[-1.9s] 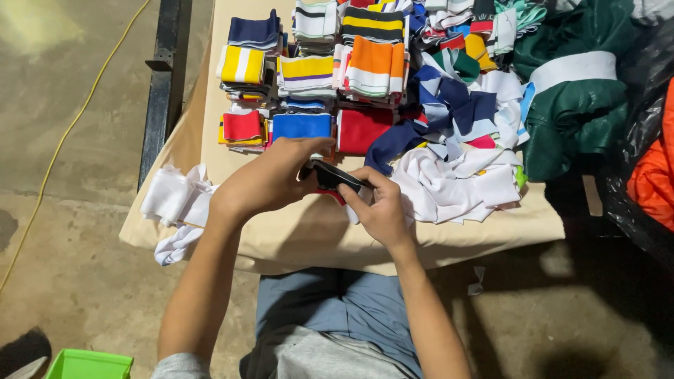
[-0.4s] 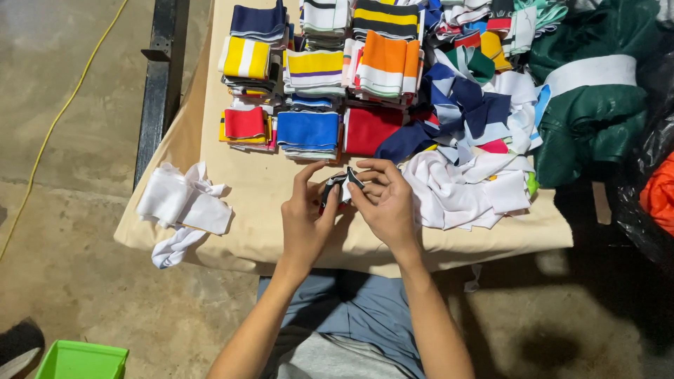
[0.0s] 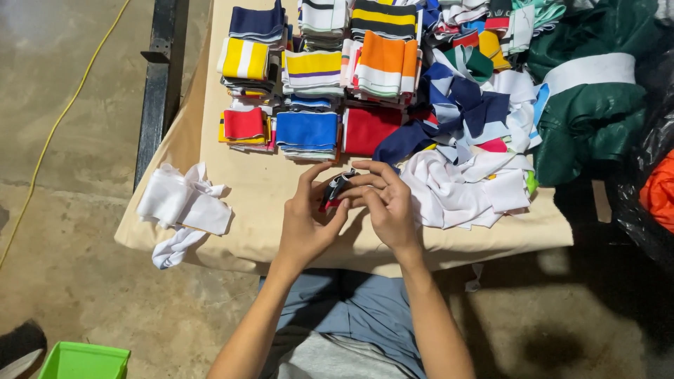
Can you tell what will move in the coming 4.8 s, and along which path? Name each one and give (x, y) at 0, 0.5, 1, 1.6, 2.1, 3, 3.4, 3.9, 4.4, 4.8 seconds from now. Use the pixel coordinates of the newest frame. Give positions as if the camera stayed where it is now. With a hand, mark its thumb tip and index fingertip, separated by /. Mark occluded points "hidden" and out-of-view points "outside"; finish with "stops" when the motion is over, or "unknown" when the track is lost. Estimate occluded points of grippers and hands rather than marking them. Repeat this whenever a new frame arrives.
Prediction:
black and red patterned knit band: (335, 191) (335, 185) (337, 184) (341, 186) (339, 188) (231, 129) (238, 124) (238, 125) (239, 123) (243, 126)
left hand: (349, 202)/(334, 164) (325, 192)/(320, 159) (330, 198)/(326, 161) (328, 196)/(336, 177) (325, 195)/(329, 179) (222, 129)/(210, 117) (220, 125)/(216, 119) (224, 124)/(218, 122) (228, 130)/(230, 118) (231, 131)/(233, 116)
right hand: (360, 188)/(354, 165) (352, 192)/(347, 178) (350, 188)/(344, 174) (353, 187)/(345, 177) (349, 193)/(343, 182) (245, 124)/(246, 121) (241, 145)/(245, 127) (244, 149)/(247, 128) (243, 141)/(246, 135) (241, 145)/(247, 135)

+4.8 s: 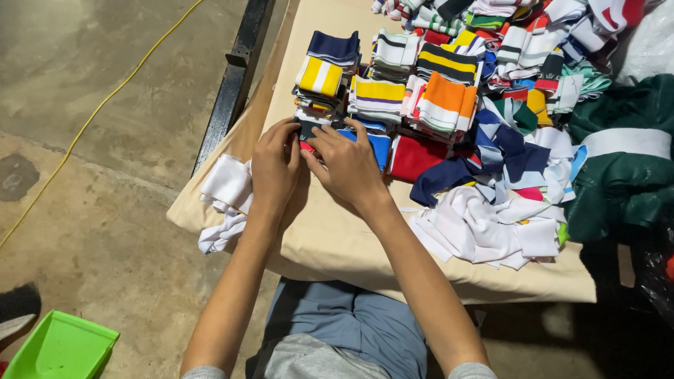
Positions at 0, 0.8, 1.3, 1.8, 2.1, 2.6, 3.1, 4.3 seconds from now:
navy fabric strip: (439, 179) (439, 179) (439, 179) (445, 179) (430, 200) (434, 189) (433, 195) (464, 186)
left hand: (295, 138)/(300, 124) (332, 162)/(341, 153) (451, 226)/(450, 208) (446, 215)/(439, 170) (426, 213)/(439, 195) (419, 201)/(439, 183) (440, 216)/(448, 203) (544, 214)/(545, 187)
right hand: (303, 151)/(308, 144) (459, 194)/(471, 186) (478, 191)/(481, 184) (470, 188)/(467, 176) (450, 216)/(447, 205) (484, 204)/(488, 175) (466, 225)/(498, 190) (569, 214)/(561, 203)

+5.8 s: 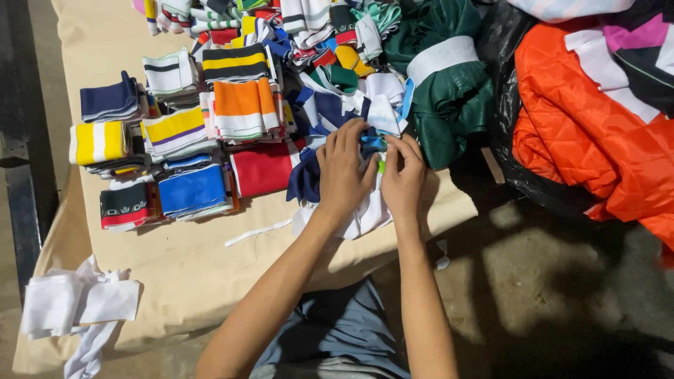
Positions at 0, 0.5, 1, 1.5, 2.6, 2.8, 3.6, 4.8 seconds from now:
white fabric strip with blue stripe: hidden hidden (371, 161) (371, 159) (269, 223) (264, 230) (273, 203) (288, 213)
left hand: (374, 158)/(367, 126) (371, 150)/(369, 145) (364, 142)/(365, 135) (356, 154)/(362, 141) (258, 211)/(252, 209) (261, 209)/(259, 198) (243, 221)/(246, 183) (267, 215)/(282, 208)
right hand: (392, 146)/(385, 137) (383, 149)/(386, 141) (387, 149)/(384, 146) (387, 145)/(383, 149) (276, 216)/(272, 202) (276, 233)/(267, 215) (303, 188)/(304, 176) (289, 211)/(294, 173)

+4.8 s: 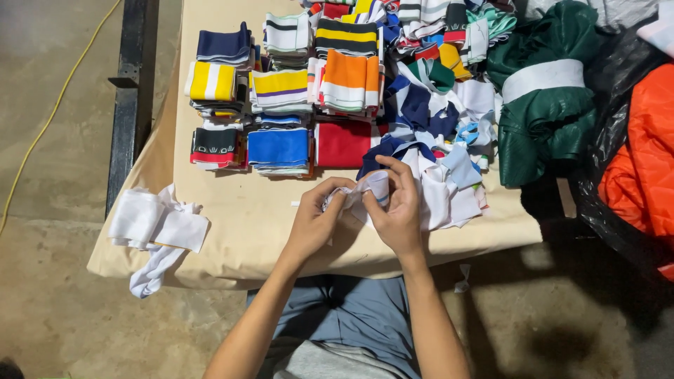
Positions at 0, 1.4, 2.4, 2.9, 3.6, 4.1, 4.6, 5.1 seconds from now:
white fabric strip with blue stripe: (363, 193) (366, 183) (354, 183) (351, 186) (371, 163) (363, 166) (351, 176) (349, 164)
left hand: (344, 189)/(359, 187) (358, 196)/(360, 173) (357, 188)/(363, 178) (362, 194)/(358, 191) (355, 213)/(369, 219) (372, 223)/(368, 217) (345, 176)/(364, 175) (353, 175)/(369, 173)
right hand: (363, 191)/(379, 156) (371, 199)/(377, 160) (344, 207)/(349, 205) (351, 206)/(359, 188) (409, 125)/(413, 131) (395, 136)/(404, 139) (385, 171)/(388, 170) (352, 184)/(359, 203)

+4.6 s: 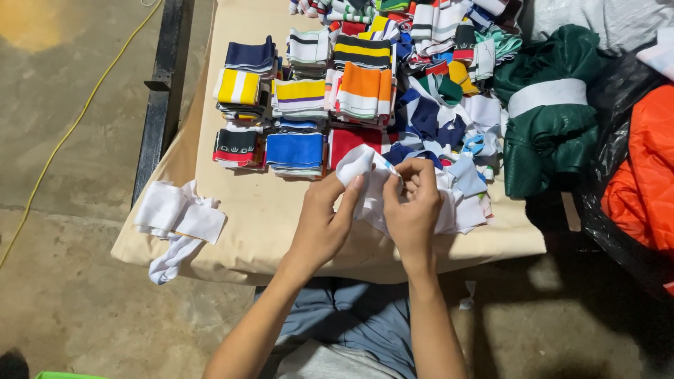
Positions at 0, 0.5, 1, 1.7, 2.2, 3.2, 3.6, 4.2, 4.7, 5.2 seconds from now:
white fabric strip with blue stripe: (365, 177) (363, 166) (357, 179) (368, 213) (354, 198) (329, 198) (323, 188) (364, 186) (388, 178) (353, 191)
left hand: (360, 175)/(378, 176) (368, 173)/(382, 174) (350, 173)/(367, 175) (374, 201)/(371, 222) (338, 207)/(334, 210) (282, 214)/(295, 210) (243, 214)/(254, 212) (364, 192)/(364, 190) (359, 199)/(359, 198) (345, 188)/(348, 168)
right hand: (396, 175)/(399, 174) (364, 187)/(371, 205) (374, 186)/(367, 185) (379, 207)/(347, 193) (384, 168)/(388, 163) (400, 169)/(395, 166) (419, 151)/(421, 142) (373, 178)/(367, 164) (426, 160)/(452, 132) (349, 203)/(351, 198)

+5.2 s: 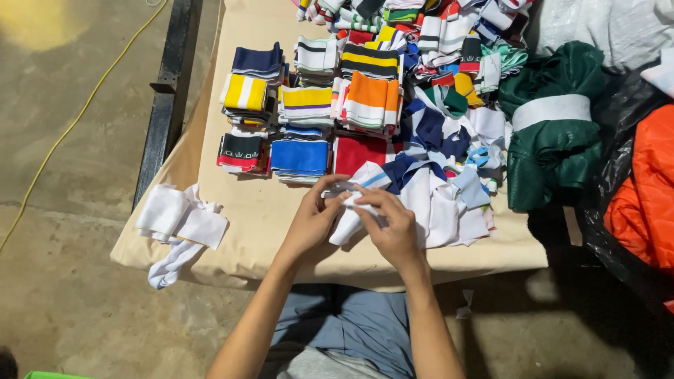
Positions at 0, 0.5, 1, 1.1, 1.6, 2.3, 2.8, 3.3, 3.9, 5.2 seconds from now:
white fabric strip with blue stripe: (356, 198) (355, 195) (353, 199) (355, 196) (379, 180) (356, 195) (356, 195) (355, 195) (359, 201) (357, 195)
left hand: (348, 194)/(351, 174) (346, 195)/(348, 179) (344, 183)/(351, 174) (346, 188)/(353, 180) (354, 203)/(358, 190) (354, 194)/(360, 188) (349, 197)/(351, 185) (346, 198)/(343, 184) (351, 202)/(349, 182) (344, 193)/(342, 180)
right hand: (351, 210)/(354, 205) (349, 216)/(346, 217) (356, 210)/(357, 209) (372, 197)/(375, 192) (428, 187)/(436, 174) (355, 205)/(354, 204) (348, 216)/(345, 215) (350, 218)/(347, 216) (390, 197)/(376, 201) (390, 189)/(383, 183)

